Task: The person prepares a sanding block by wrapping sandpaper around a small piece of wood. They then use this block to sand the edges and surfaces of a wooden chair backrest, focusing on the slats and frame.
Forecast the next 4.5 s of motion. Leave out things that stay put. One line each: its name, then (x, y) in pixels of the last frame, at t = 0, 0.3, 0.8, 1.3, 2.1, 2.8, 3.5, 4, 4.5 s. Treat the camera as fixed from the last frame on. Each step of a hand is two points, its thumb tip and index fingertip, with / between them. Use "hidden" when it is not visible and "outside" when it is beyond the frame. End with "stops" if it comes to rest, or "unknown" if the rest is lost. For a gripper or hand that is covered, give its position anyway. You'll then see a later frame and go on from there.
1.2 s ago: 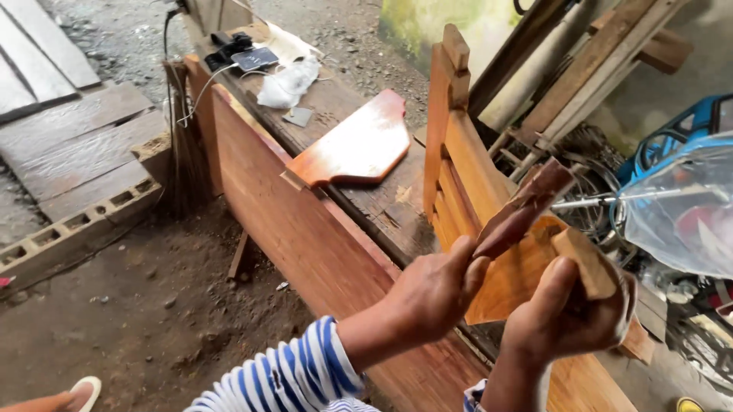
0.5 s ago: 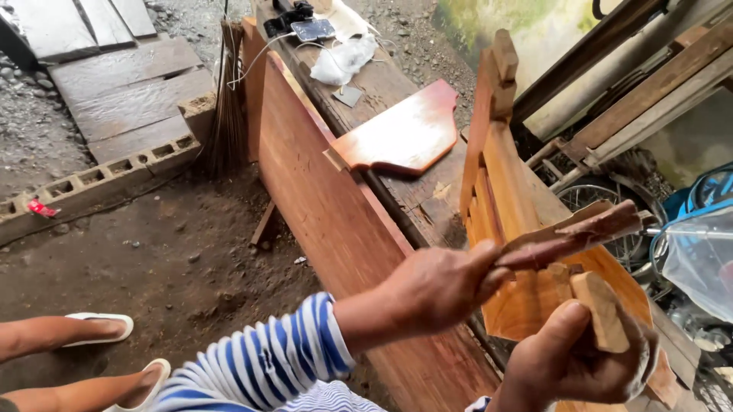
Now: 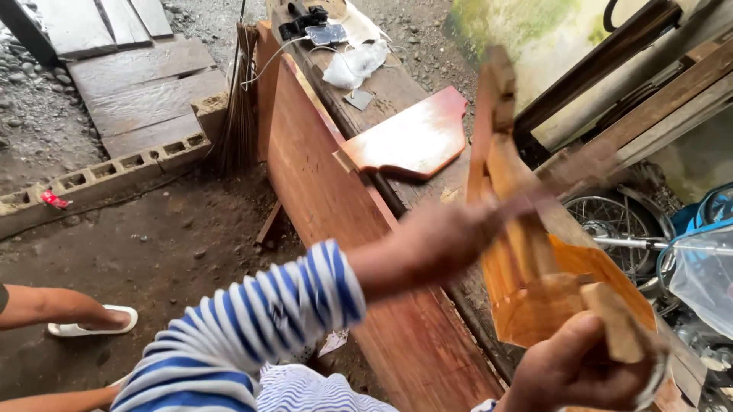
slatted wooden chair backrest: (521, 240) (548, 251) (579, 240) (567, 230) (505, 282) (487, 292) stops
sandpaper-wrapped sanding block: (550, 189) (604, 215) (612, 120) (590, 109) (508, 195) (505, 236) (503, 229) (519, 217) (503, 221)
left hand: (498, 226)/(494, 210) (519, 239)/(518, 228) (564, 161)/(541, 169) (543, 148)/(526, 153) (486, 211)/(468, 217) (492, 265)/(482, 267) (494, 257)/(484, 247) (507, 230)/(499, 228) (493, 236)/(479, 234)
right hand: (611, 315)/(601, 305) (651, 330)/(671, 331) (661, 305)/(724, 316) (708, 317)/outside (603, 297)/(616, 312) (562, 283)/(564, 286) (551, 281)/(546, 292) (551, 285)/(546, 298) (561, 288)/(556, 289)

